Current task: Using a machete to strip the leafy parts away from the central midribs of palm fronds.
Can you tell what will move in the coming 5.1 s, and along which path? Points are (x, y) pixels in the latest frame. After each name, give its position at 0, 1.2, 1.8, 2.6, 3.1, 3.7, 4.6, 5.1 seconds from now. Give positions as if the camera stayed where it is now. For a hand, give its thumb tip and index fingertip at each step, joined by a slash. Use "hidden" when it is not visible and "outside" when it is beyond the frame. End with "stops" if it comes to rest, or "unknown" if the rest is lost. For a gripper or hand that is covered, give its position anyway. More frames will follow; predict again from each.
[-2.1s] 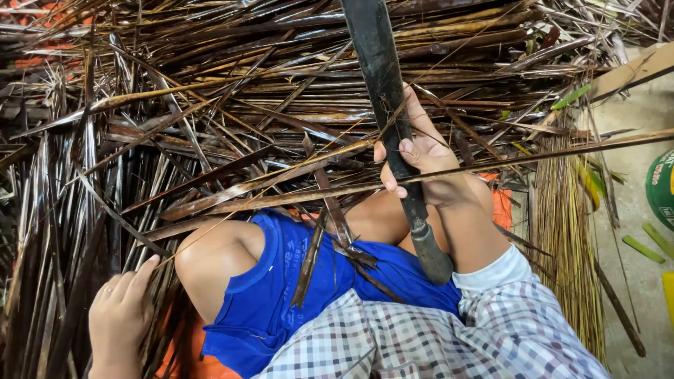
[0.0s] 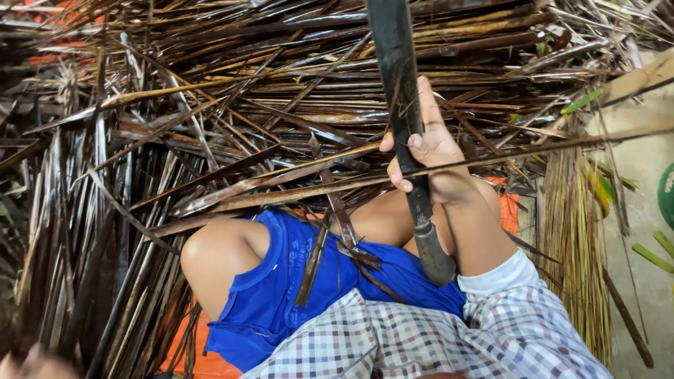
machete: (405, 121) (380, 128) (341, 152) (335, 153) (383, 132) (338, 150) (315, 176) (354, 146)
thin palm frond midrib: hidden (328, 132) (342, 119) (299, 146) (264, 154) (276, 159) (271, 170) (269, 169)
long brown palm leaf strip: (421, 173) (364, 245) stops
left hand: (31, 314)/(17, 316) (301, 145)/(298, 124) (310, 144)/(320, 144) (297, 149)/(305, 147) (252, 166)/(262, 164) (269, 167)/(279, 166) (264, 176)/(268, 174) (263, 179)/(264, 173)
right hand: (411, 138)/(422, 81) (387, 141)/(380, 121) (356, 175)/(351, 119) (353, 178)/(333, 160) (385, 141)/(377, 128) (357, 177)/(338, 161) (334, 195)/(313, 182) (368, 172)/(353, 154)

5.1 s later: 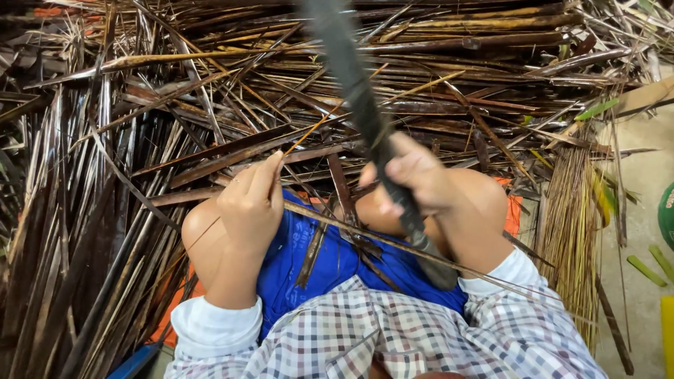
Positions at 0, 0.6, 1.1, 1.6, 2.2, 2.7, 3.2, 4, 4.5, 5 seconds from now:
machete: (374, 137) (352, 144) (376, 169) (359, 213) (370, 221) (370, 221) (370, 221) (364, 223) (377, 187) (420, 143)
thin palm frond midrib: (288, 153) (290, 159) (267, 165) (308, 157) (548, 186) (580, 282) hidden hidden hidden hidden
long brown palm leaf strip: (384, 240) (384, 240) (384, 240) (384, 240) (384, 240) (256, 190) hidden hidden hidden hidden
left hand: (281, 163)/(282, 156) (280, 167)/(283, 164) (255, 176)/(258, 171) (262, 186)/(271, 187) (400, 240)/(411, 208) (280, 177)/(304, 169) (165, 217)/(163, 221) (330, 124)/(330, 130) (261, 89)/(260, 76) (362, 117)/(363, 131)
right hand: (389, 164)/(375, 145) (371, 170)/(350, 151) (366, 155)/(360, 141) (358, 189)/(366, 151) (559, 176)/(549, 168) (586, 311)/(582, 309) (539, 171)/(540, 162) (337, 191)/(344, 185) (369, 168)/(370, 164) (425, 129)/(425, 127)

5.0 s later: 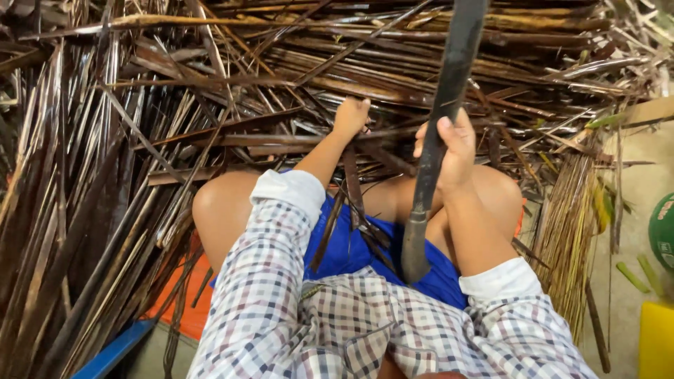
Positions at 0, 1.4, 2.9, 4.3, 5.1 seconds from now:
machete: (438, 132) (452, 126) (390, 150) (348, 160) (358, 169)
dark brown palm frond: (363, 135) (359, 28) (371, 141) (373, 100) (409, 98)
left hand: (371, 103)/(371, 117) (396, 57)/(392, 57) (372, 150)/(372, 120) (343, 135)/(353, 118) (349, 149)/(363, 140)
right hand: (443, 118)/(442, 117) (458, 105)/(455, 107) (388, 131)/(386, 128) (355, 180)/(346, 159) (361, 175)/(350, 163)

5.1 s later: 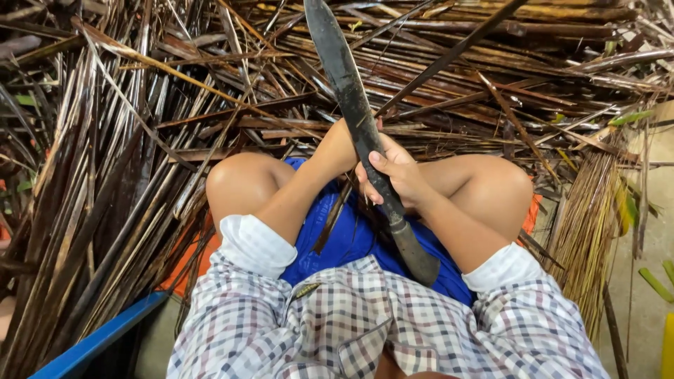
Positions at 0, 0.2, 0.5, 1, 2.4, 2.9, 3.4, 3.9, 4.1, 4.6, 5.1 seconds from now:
machete: (366, 142) (366, 135) (371, 135) (368, 132) (375, 144) (391, 136) (409, 122) (403, 122) (401, 122) (412, 116) (401, 122)
dark brown palm frond: (421, 79) (429, 76) (441, 83) (431, 65) (434, 43) (450, 52) (475, 49) (475, 46) (472, 46) (496, 40) (459, 38)
blue cloth: (348, 238) (348, 238) (348, 238) (348, 238) (348, 238) (348, 238) (348, 238) (336, 238) (327, 235) (347, 231) (347, 231)
left hand: (361, 130)/(374, 122) (361, 134)/(377, 129) (362, 140)/(378, 138) (354, 132)/(367, 134) (356, 136)/(363, 130) (351, 132)/(350, 135) (289, 169)/(278, 158) (275, 233)/(275, 213) (233, 216)/(228, 199) (371, 103)/(375, 91) (377, 122)/(384, 124)
right hand: (370, 152)/(360, 141) (372, 149)/(360, 136) (375, 144)/(362, 129) (375, 142)/(361, 130) (373, 148)/(382, 104) (387, 136)/(397, 96) (403, 121)/(419, 80) (398, 123)/(415, 81) (396, 124)/(413, 83) (408, 122)/(426, 78) (398, 131)/(419, 83)

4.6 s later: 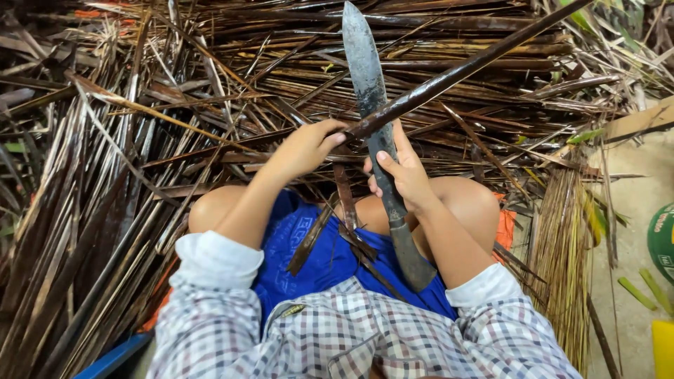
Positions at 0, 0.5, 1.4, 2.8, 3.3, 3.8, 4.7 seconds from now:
machete: (381, 147) (372, 153) (375, 151) (403, 143) (437, 127) (441, 127) (455, 131)
dark brown palm frond: (448, 80) (416, 79) (419, 89) (435, 95) (432, 104) (368, 102) (158, 32)
left hand: (344, 137)/(347, 126) (351, 154)/(358, 155) (341, 151)/(348, 153) (312, 155)/(320, 154) (258, 146)/(265, 145) (193, 142)/(215, 135) (40, 136)/(46, 156)
right hand: (378, 153)/(391, 113) (369, 162)/(385, 118) (375, 162)/(383, 122) (400, 144)/(418, 105) (433, 122)/(457, 94) (438, 119)/(456, 94) (454, 117)/(469, 109)

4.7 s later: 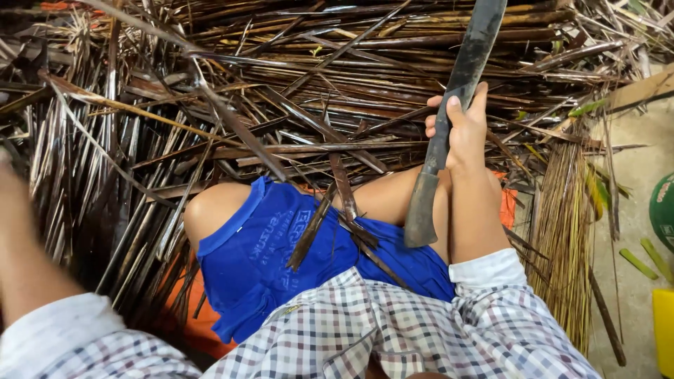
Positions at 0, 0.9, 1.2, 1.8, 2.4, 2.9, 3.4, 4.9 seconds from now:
machete: (453, 111) (339, 154) (339, 149) (342, 145) (349, 139) (406, 125) (353, 141) (384, 129)
dark brown palm frond: (126, 19) (392, 73) (401, 78) (411, 82) (408, 84) (414, 81) (412, 74) (406, 93)
left hand: (12, 142)/(23, 162) (332, 137)/(338, 128) (338, 137)/(343, 133) (327, 137)/(336, 133) (333, 136)/(338, 132) (325, 136)/(337, 116) (328, 138)/(338, 126) (321, 125)/(325, 112)
right hand: (451, 95)/(467, 85) (340, 169)/(352, 120) (345, 166)/(352, 119) (350, 164)/(351, 118) (355, 160)/(360, 112) (403, 125)/(415, 84) (355, 159)/(364, 110) (385, 144)/(403, 95)

